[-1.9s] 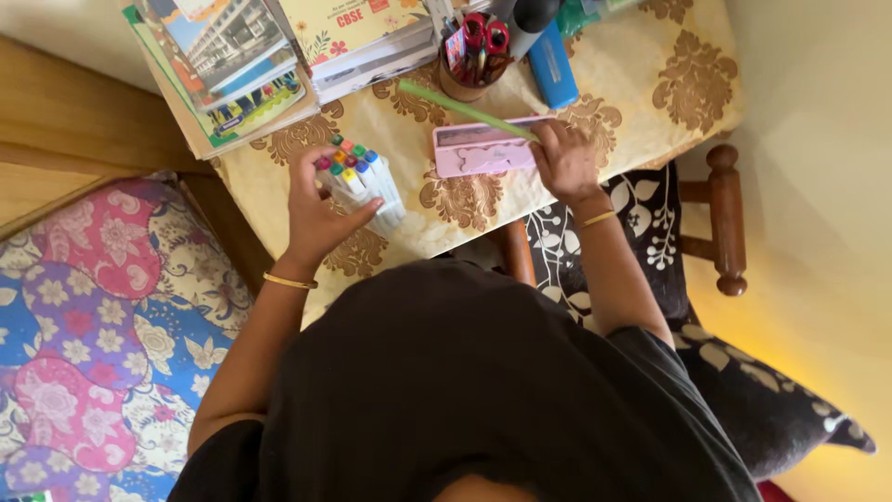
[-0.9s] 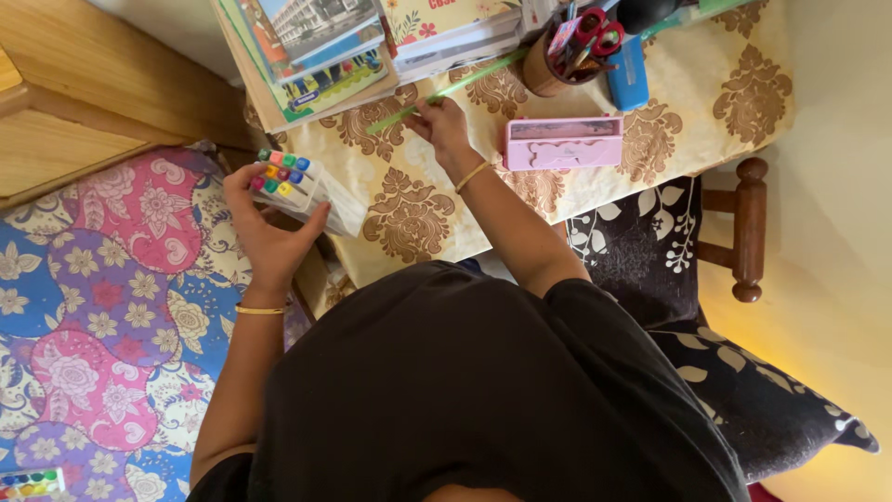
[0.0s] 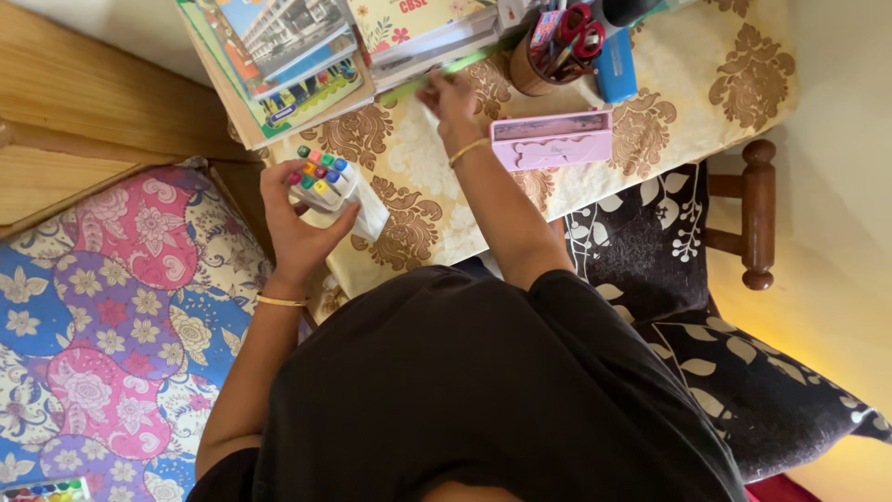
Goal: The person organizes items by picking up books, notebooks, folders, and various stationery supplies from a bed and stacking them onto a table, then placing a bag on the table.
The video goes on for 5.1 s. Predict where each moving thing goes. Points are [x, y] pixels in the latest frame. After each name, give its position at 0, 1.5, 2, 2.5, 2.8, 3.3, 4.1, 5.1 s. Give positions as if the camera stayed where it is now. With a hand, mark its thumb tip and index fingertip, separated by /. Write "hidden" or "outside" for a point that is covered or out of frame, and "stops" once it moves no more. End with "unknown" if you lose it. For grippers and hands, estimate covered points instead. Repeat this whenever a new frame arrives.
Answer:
pack of colored markers: [339, 192] [512, 67] stops
pink pencil case: [552, 141] [520, 168] outside outside hidden hidden hidden hidden
watercolor paint palette: [45, 491] [45, 491] [45, 491] [45, 491] [45, 491] [45, 491] [45, 491] [173, 417]
left hand: [357, 207]/[303, 163] [489, 188]/[513, 125] [511, 90]/[495, 20] [387, 236]/[329, 211] [314, 383]/[245, 392] outside outside outside
right hand: [437, 73]/[439, 74] [528, 206]/[541, 132] outside outside [287, 320]/[268, 308] outside outside [202, 421]/[158, 414]

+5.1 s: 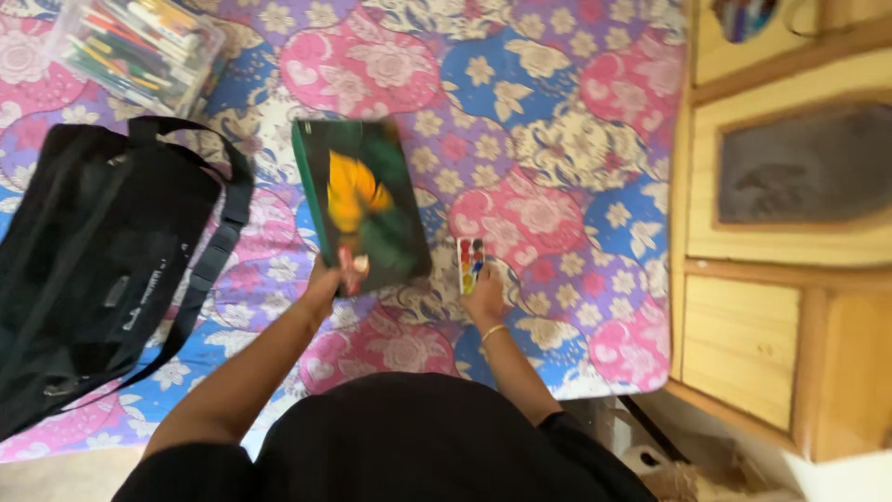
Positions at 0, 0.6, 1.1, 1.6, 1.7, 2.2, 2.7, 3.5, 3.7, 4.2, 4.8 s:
dark green box with yellow leaf print: [362, 204] [523, 398] outside outside outside outside outside outside outside outside outside
watercolor paint palette: [471, 265] [587, 447] outside outside outside hidden hidden hidden hidden hidden hidden
left hand: [356, 254]/[352, 253] [432, 437]/[445, 388] outside outside outside outside outside outside outside outside outside
right hand: [458, 292]/[485, 262] [540, 439]/[596, 431] outside outside outside outside outside outside outside outside outside

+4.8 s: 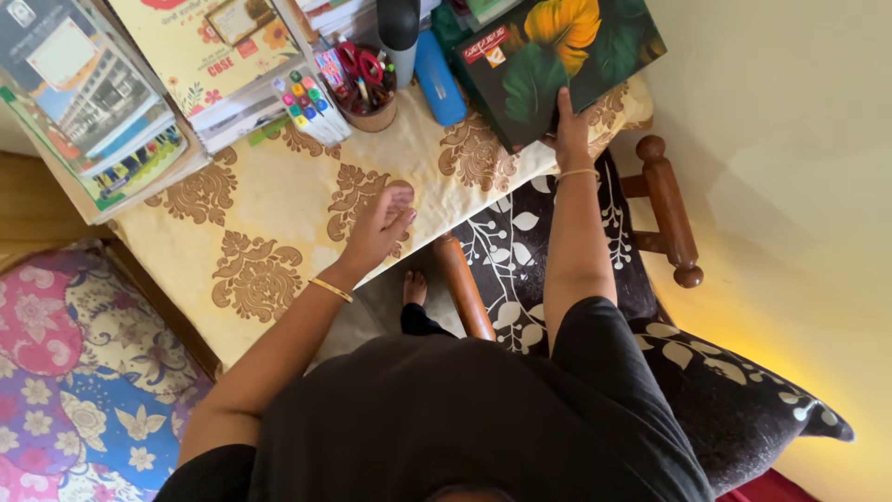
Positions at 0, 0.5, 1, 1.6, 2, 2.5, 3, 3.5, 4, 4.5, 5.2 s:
clear plastic box of pens and pencils: hidden hidden hidden hidden outside outside outside outside outside [314, 461] [509, 155]
left hand: [414, 215]/[408, 193] [355, 279]/[346, 261] outside outside outside outside outside outside outside [275, 418]/[284, 369] [451, 196]/[443, 187]
right hand: [568, 89]/[593, 89] [447, 179]/[451, 174] outside outside outside outside outside outside [311, 501]/[286, 468] [471, 361]/[420, 333] [539, 191]/[567, 167]

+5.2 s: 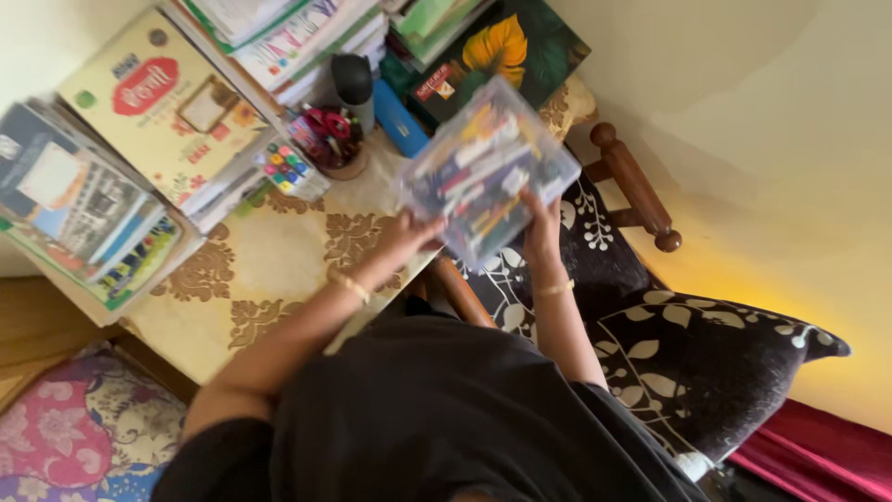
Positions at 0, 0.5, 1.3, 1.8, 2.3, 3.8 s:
clear plastic box of pens and pencils: [488, 172] [490, 73] [480, 81] stops
left hand: [445, 218]/[435, 213] [440, 120]/[436, 122] [287, 372]/[236, 361] outside outside outside
right hand: [520, 196]/[537, 170] [515, 95]/[557, 90] [275, 336]/[254, 316] outside outside outside

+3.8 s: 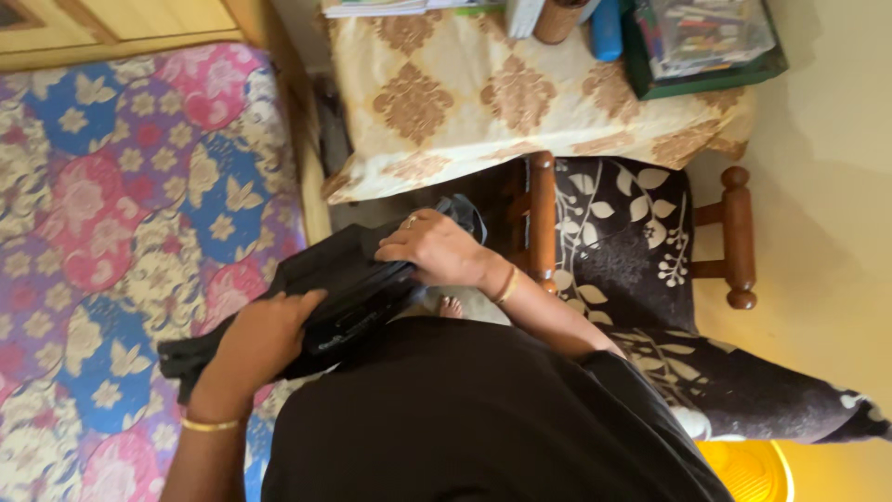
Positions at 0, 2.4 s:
right hand: [405, 267]/[374, 255] outside

